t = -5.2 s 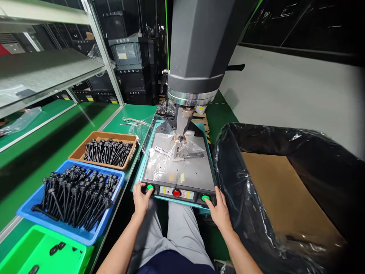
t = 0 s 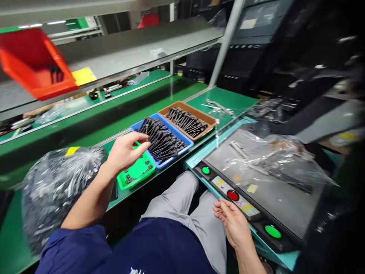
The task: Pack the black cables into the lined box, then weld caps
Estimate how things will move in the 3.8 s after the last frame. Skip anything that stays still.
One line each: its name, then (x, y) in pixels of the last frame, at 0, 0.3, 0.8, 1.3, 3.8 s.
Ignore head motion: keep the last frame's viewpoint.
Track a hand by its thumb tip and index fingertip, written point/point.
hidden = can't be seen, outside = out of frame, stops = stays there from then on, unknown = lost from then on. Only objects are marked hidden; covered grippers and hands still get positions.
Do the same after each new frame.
blue tray of black cables: (162, 140) (162, 140) (162, 140) (162, 140) (93, 149)
left hand: (152, 143)/(150, 140) (109, 207)/(109, 207) (112, 200)/(114, 208) (114, 202)/(114, 213) (40, 219)/(45, 216)
right hand: (222, 203)/(221, 201) (193, 201)/(192, 200) (180, 199)/(176, 199) (177, 152)/(173, 152) (127, 156)/(129, 153)

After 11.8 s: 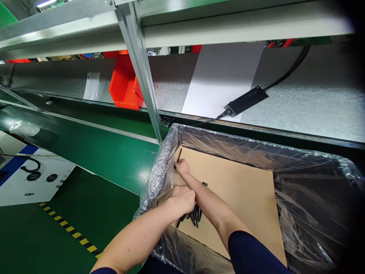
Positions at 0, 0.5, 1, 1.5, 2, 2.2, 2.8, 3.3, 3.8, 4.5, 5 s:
bunch of black cables: (192, 214) (190, 213) (193, 197) (190, 195) (187, 194) (188, 194) (187, 195) stops
black cable: hidden hidden (204, 190) (198, 193) (184, 160) (179, 154) stops
black cable: hidden hidden hidden hidden hidden hidden (196, 190) (199, 189) (180, 161) (178, 158) (178, 158)
black cable: hidden hidden hidden hidden hidden hidden hidden hidden hidden (191, 192) (188, 161)
left hand: (195, 201)/(190, 198) (195, 200)/(190, 197) (197, 222)/(192, 216) (198, 226)/(195, 219) (198, 227)/(197, 222) (196, 226)/(197, 223) (196, 229)/(197, 228) (197, 232)/(196, 228) (196, 230)/(197, 227) (196, 233)/(197, 231) unknown
right hand: (176, 163)/(177, 161) (176, 160)/(176, 158) (206, 191)/(210, 197) (197, 195)/(201, 196) (184, 155)/(187, 157) (179, 151)/(181, 152) (196, 180)/(199, 184) (198, 186)/(197, 184) (178, 163)/(176, 163) (195, 195)/(195, 197) (188, 159)/(189, 161)

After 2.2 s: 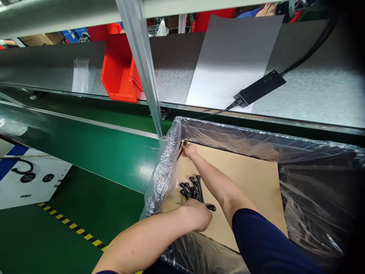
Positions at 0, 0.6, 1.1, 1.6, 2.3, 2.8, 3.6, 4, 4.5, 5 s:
black cable: hidden (200, 185) (203, 184) (182, 156) (180, 153) (180, 153) (180, 153) hidden hidden hidden
black cable: hidden hidden hidden hidden (196, 188) (192, 156) (184, 150) stops
black cable: hidden hidden hidden hidden hidden hidden (190, 177) (187, 159) (184, 155) (184, 155)
left hand: (204, 225)/(204, 221) (206, 229)/(206, 226) (206, 232)/(205, 227) (205, 230)/(205, 225) (205, 233)/(206, 229) unknown
right hand: (181, 146)/(183, 147) (200, 175)/(203, 179) (202, 181)/(201, 179) (181, 158)/(179, 158) (199, 191)/(200, 192) (191, 154)/(192, 156) (190, 181)/(192, 180) (184, 162)/(183, 164) (196, 170)/(194, 170) (195, 196)/(196, 196)

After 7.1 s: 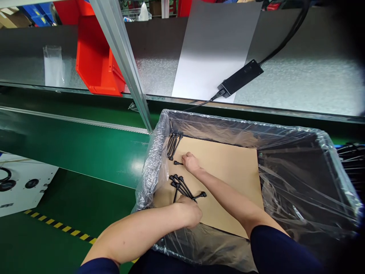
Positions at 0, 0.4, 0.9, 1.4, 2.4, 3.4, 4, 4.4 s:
black cable: (180, 163) (179, 167) (178, 151) stops
black cable: hidden hidden hidden (198, 195) (186, 150) (181, 144) stops
black cable: hidden hidden hidden hidden hidden (190, 188) (181, 153) (181, 150)
right hand: (184, 158)/(183, 160) (186, 169)/(184, 168) (179, 153)/(177, 151) (195, 181)/(193, 181) (186, 146)/(185, 145) (188, 186)/(186, 185) (181, 158)/(178, 158) (185, 175)/(185, 177)

